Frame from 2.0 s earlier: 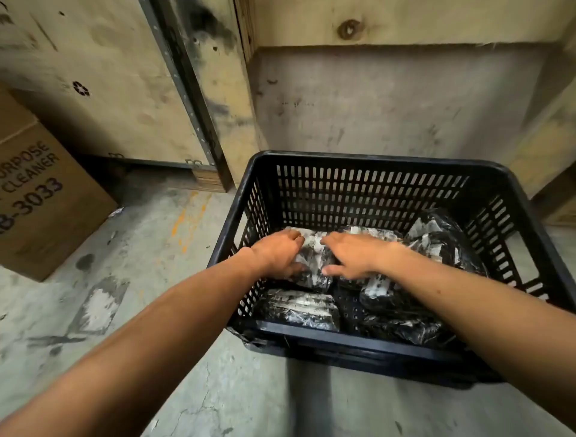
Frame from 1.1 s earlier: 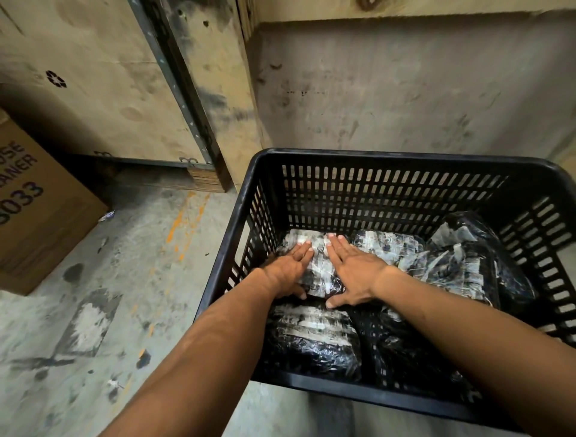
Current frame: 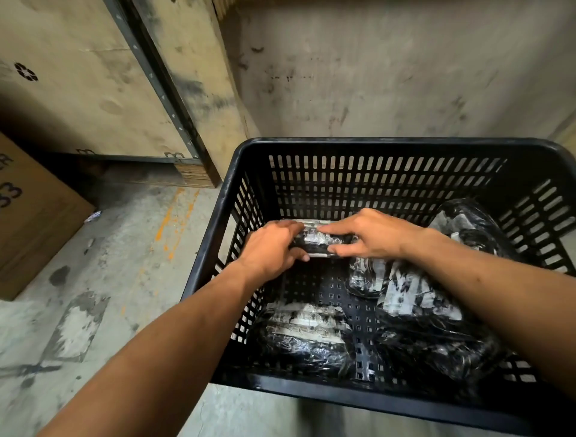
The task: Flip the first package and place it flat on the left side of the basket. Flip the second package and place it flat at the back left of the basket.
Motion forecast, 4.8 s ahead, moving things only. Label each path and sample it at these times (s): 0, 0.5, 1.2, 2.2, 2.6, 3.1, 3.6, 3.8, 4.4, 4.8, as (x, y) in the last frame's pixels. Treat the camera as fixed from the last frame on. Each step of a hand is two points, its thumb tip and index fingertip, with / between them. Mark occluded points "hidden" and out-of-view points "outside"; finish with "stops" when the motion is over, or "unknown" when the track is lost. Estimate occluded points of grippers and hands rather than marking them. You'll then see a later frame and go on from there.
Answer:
small black wrapped package with white label: (313, 239) (317, 222) (358, 195) (325, 210) (308, 241) (302, 250) (303, 254) (304, 252) (309, 260) (309, 260)
left hand: (311, 253)/(303, 219) (311, 216)/(303, 198) (342, 165)/(330, 114) (315, 219)/(280, 158) (298, 247)/(270, 199) (296, 255)/(280, 212) (291, 277)/(285, 234) (291, 274)/(286, 231) (302, 298)/(302, 262) (299, 350)/(307, 311)
right hand: (327, 245)/(314, 225) (336, 221)/(322, 194) (393, 139)/(381, 134) (328, 247)/(354, 158) (314, 277)/(332, 202) (310, 284)/(327, 225) (318, 279)/(321, 238) (317, 277)/(319, 236) (326, 300)/(315, 252) (343, 348)/(319, 292)

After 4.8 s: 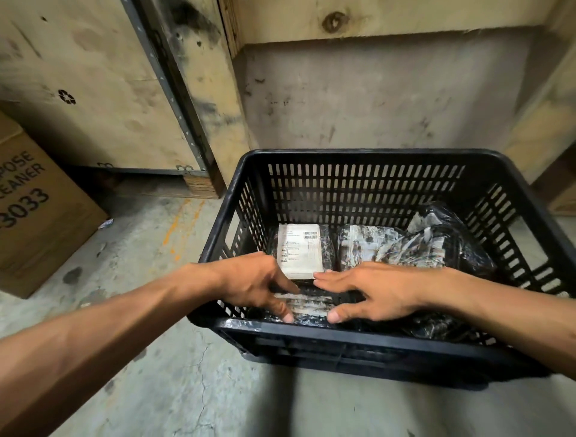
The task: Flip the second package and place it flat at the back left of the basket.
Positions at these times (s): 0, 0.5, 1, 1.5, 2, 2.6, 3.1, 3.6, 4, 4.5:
black plastic-wrapped package with white label: (304, 306) (303, 301) (303, 271) (323, 249) (337, 173) (327, 210) (305, 230) (300, 233) (303, 233) (309, 237)
black package with white and beige labels: (419, 259) (419, 259) (419, 259) (419, 259) (419, 259) (419, 259) (419, 259) (419, 259) (419, 259) (431, 274)
left hand: (292, 318)/(300, 291) (289, 293)/(296, 283) (294, 241)/(300, 239) (314, 227)/(316, 204) (318, 183)/(311, 142) (313, 226)/(287, 175) (292, 244)/(274, 205) (286, 248)/(279, 215) (312, 243)/(300, 214) (447, 302)/(420, 250)
right hand: (329, 316)/(311, 276) (327, 295)/(309, 281) (325, 272)/(310, 239) (345, 210)/(335, 193) (375, 149)/(387, 108) (329, 224)/(356, 167) (306, 271)/(327, 207) (299, 274)/(317, 215) (346, 233)/(337, 202) (466, 292)/(424, 255)

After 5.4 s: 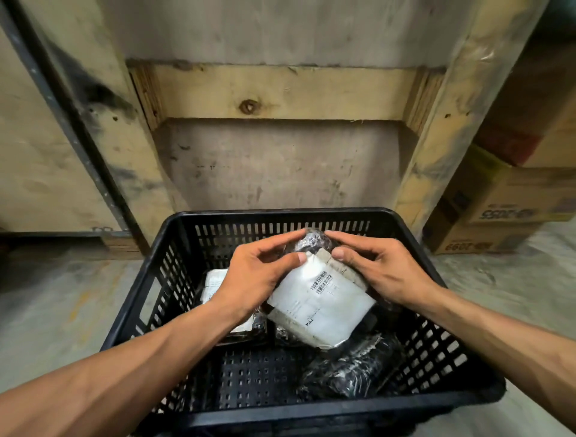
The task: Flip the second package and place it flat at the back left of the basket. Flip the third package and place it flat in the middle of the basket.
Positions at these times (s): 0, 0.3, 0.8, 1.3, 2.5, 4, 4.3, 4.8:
black package with white and beige labels: (317, 293) (304, 259) (295, 216) (280, 229) (232, 286) (225, 286) stops
black package with torn white label: (288, 335) (288, 335) (288, 335) (288, 335) (288, 335) (312, 300) (311, 298) (310, 295)
left hand: (306, 258)/(306, 232) (289, 215)/(291, 194) (276, 225)/(241, 165) (265, 224)/(231, 172) (206, 295)/(196, 258) (307, 331)/(312, 321) (305, 336)/(299, 303) (303, 318)/(314, 302)
right hand: (335, 251)/(325, 230) (331, 257)/(328, 209) (321, 223)/(339, 179) (287, 250)/(316, 179) (233, 298)/(256, 252) (332, 327)/(338, 318) (325, 343)/(327, 300) (331, 319)/(345, 318)

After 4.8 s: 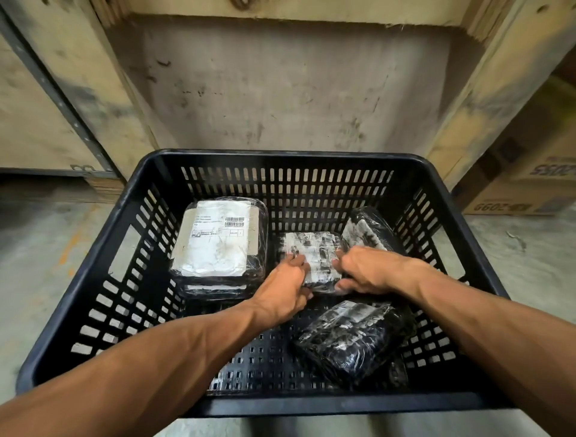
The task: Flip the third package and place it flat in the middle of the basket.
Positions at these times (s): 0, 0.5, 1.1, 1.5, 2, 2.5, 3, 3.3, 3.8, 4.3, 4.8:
black package with torn white label: (311, 261) (331, 250) (323, 243) (315, 203) (299, 183) (315, 222) (321, 257) (311, 265) (306, 262) (304, 262) (315, 308)
left hand: (304, 277)/(318, 261) (312, 253)/(312, 249) (304, 210)/(302, 185) (292, 194)/(278, 129) (274, 202)/(254, 147) (299, 233)/(279, 187) (307, 279)/(294, 242) (298, 282)/(272, 243) (288, 285)/(282, 265) (284, 282)/(274, 252) (359, 339)/(344, 323)
right hand: (335, 281)/(351, 282) (344, 263)/(332, 236) (354, 190)/(342, 176) (350, 182)/(363, 141) (314, 192)/(373, 125) (326, 265)/(354, 185) (334, 286)/(345, 221) (325, 291)/(333, 232) (316, 294)/(326, 242) (318, 297)/(323, 244) (403, 337)/(384, 310)

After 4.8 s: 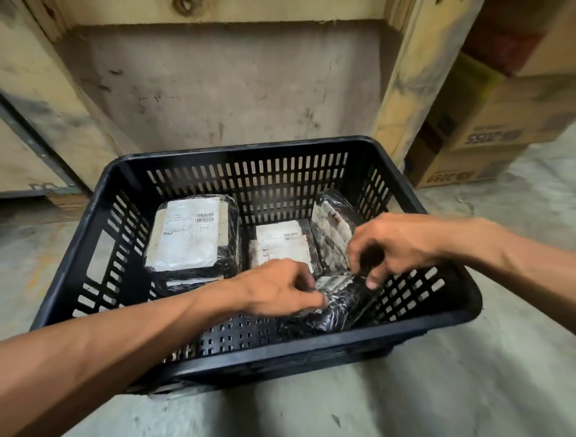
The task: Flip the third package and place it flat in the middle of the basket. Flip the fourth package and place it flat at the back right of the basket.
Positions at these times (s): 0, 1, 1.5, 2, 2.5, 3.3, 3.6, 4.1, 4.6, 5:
glossy black package with white label: (331, 305) (312, 281) (296, 207) (280, 167) (277, 164) (283, 187) (293, 229) (286, 233) stops
left hand: (331, 301)/(319, 292) (293, 289)/(288, 275) (265, 203)/(249, 147) (247, 171)/(247, 134) (253, 171)/(245, 125) (272, 197)/(252, 137) (288, 255)/(264, 195) (274, 255)/(264, 209) (271, 244)/(252, 219) (279, 245)/(257, 219)
right hand: (369, 293)/(351, 274) (334, 280)/(320, 255) (325, 178)/(314, 162) (330, 161)/(324, 118) (319, 169)/(318, 117) (309, 210)/(307, 151) (310, 243)/(309, 189) (296, 260)/(298, 205) (289, 251)/(293, 212) (297, 252)/(296, 220)

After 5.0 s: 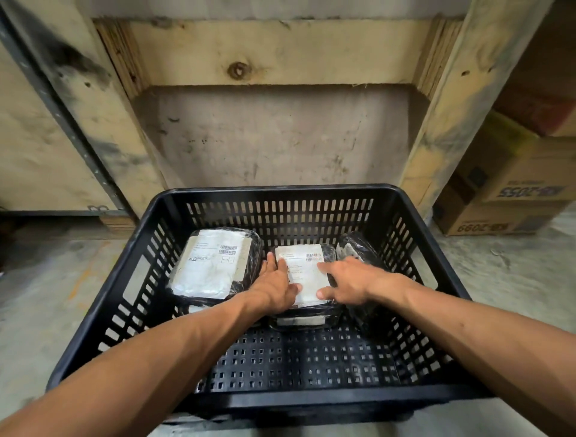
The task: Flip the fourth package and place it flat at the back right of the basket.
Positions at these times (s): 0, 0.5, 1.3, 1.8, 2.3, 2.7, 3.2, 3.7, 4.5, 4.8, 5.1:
glossy black package with white label: (303, 276) (293, 288) (293, 288) (293, 288) (293, 288) (293, 288) (293, 288) (293, 288) hidden hidden hidden
black wrapped package with large white label: (364, 266) (368, 277) (361, 241) (318, 235) (280, 214) (270, 236) (275, 199) (273, 231) (306, 261) (302, 262) (300, 262)
left hand: (299, 283)/(280, 254) (384, 291)/(351, 276) (383, 281)/(358, 241) (311, 209)/(306, 187) (241, 164)/(243, 142) (234, 159)/(241, 139) (249, 191)/(217, 138) (250, 207)/(224, 161) (301, 308)/(256, 230) (299, 303)/(261, 229) (297, 305)/(270, 264)
right hand: (316, 292)/(318, 259) (353, 252)/(350, 232) (349, 211)/(352, 201) (334, 189)/(321, 174) (312, 199)/(310, 162) (295, 229)/(282, 168) (297, 204)/(314, 150) (291, 238)/(299, 178) (309, 313)/(328, 221) (305, 305)/(323, 227) (304, 305)/(317, 229)

